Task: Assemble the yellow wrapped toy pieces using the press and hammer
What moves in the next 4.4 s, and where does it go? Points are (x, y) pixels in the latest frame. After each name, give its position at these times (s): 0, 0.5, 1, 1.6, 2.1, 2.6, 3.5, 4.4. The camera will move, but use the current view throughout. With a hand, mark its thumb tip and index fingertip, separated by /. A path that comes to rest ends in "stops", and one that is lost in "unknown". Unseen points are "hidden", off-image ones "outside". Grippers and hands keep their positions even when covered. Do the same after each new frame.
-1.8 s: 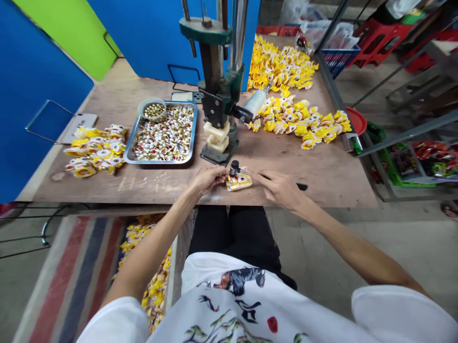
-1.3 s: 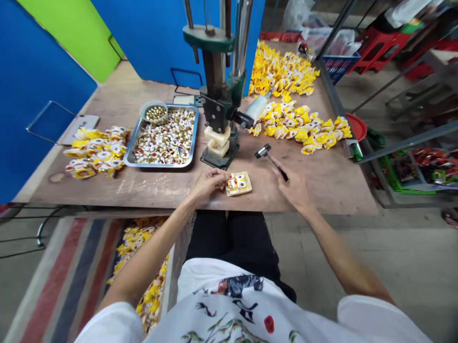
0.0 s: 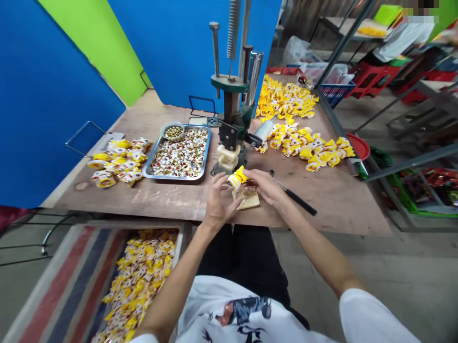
press lever with white sleeve: (263, 131) (263, 131) (264, 118) (266, 127) (264, 132) stops
yellow and white toy piece: (238, 178) (223, 164) (221, 165) (221, 162) (246, 192) (244, 198) stops
left hand: (238, 197)/(223, 178) (227, 171)/(217, 165) (232, 171)/(225, 166) (228, 164)/(216, 160) (240, 186)/(230, 189) (205, 170)/(203, 171) (234, 190)/(235, 188) unknown
right hand: (240, 171)/(241, 176) (251, 155)/(250, 160) (306, 58)/(266, 85) (314, 63)/(275, 84) (244, 199)/(243, 185) (257, 190)/(257, 180) (237, 184)/(237, 188) (243, 182)/(242, 183)

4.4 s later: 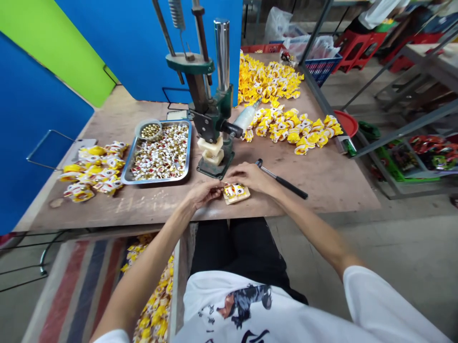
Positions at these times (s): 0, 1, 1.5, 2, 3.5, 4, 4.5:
press lever with white sleeve: (244, 119) (244, 119) (244, 119) (244, 119) (244, 119) (227, 149) (243, 118)
yellow and white toy piece: (235, 191) (234, 189) (161, 185) hidden hidden hidden hidden
yellow and white toy piece: hidden hidden hidden (254, 169) (209, 157) (207, 159) (208, 168)
right hand: (232, 175)/(231, 176) (268, 174)/(260, 165) unknown

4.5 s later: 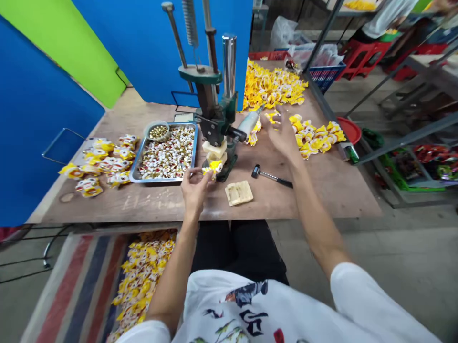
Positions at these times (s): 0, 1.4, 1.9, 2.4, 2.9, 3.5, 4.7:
small black-handled hammer: (279, 180) (279, 180) (279, 180) (279, 180) (279, 180) (279, 180) (274, 170)
yellow and white toy piece: (213, 169) (239, 190) stops
left hand: (214, 169)/(204, 169) (182, 160)/(184, 162) (177, 160)/(181, 158) (231, 180)/(228, 185) (234, 185)/(227, 190) (232, 185)/(228, 187) (234, 186)/(228, 185)
right hand: (255, 107)/(257, 100) (254, 179)/(250, 178) (257, 181)/(253, 181) (234, 180)/(232, 179) (234, 184)/(233, 185) (233, 184)/(233, 184) (273, 179)/(265, 166)

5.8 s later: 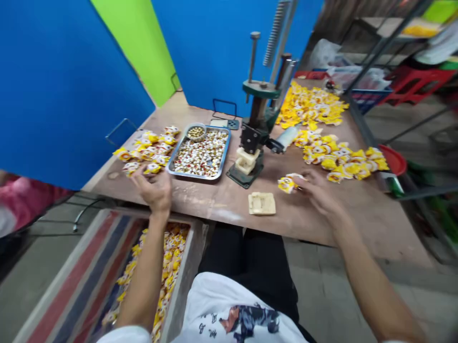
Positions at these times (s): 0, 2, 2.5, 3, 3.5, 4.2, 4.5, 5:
yellow and white toy piece: (288, 184) (241, 163) (268, 201) (264, 203) stops
left hand: (179, 175)/(159, 166) (246, 169)/(234, 163) (261, 195)/(251, 202) (258, 193)/(250, 197) (221, 159)/(217, 161) (249, 197)/(255, 193) (256, 193)/(255, 193) (258, 195)/(252, 197)

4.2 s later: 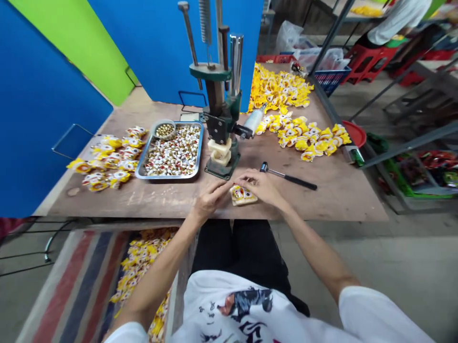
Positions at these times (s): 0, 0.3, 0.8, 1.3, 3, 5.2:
yellow and white toy piece: (242, 192) (242, 192) (242, 193) (242, 191) (113, 196) hidden
left hand: (226, 189)/(232, 183) (232, 183)/(233, 183) (235, 185)/(230, 188) (232, 184)/(229, 185) (122, 194)/(106, 191) (222, 160)/(216, 157)
right hand: (235, 179)/(234, 183) (237, 181)/(238, 184) (237, 181)/(237, 182) (276, 182)/(275, 178) unknown

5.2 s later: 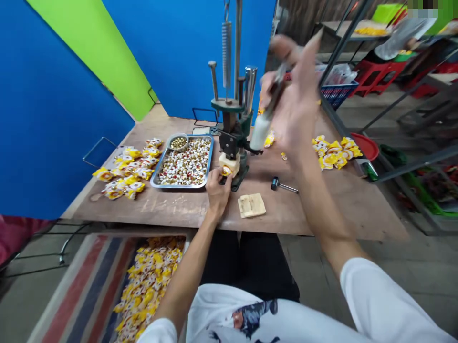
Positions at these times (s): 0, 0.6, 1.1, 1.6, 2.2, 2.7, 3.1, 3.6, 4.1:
small black-handled hammer: (296, 191) (296, 191) (296, 191) (296, 191) (296, 191) (296, 191) (300, 198) (282, 206) (291, 198)
yellow and white toy piece: (226, 171) (254, 205) (250, 205) (252, 204) (253, 209) (252, 208) (252, 205) (252, 207) (248, 204)
left hand: (232, 175)/(226, 171) (246, 199)/(238, 204) (198, 171)/(198, 171) (204, 169)/(203, 169) (243, 197)/(241, 196) (245, 200)/(241, 202) (244, 200)/(240, 201) (246, 200)/(238, 202) (248, 214)/(242, 199)

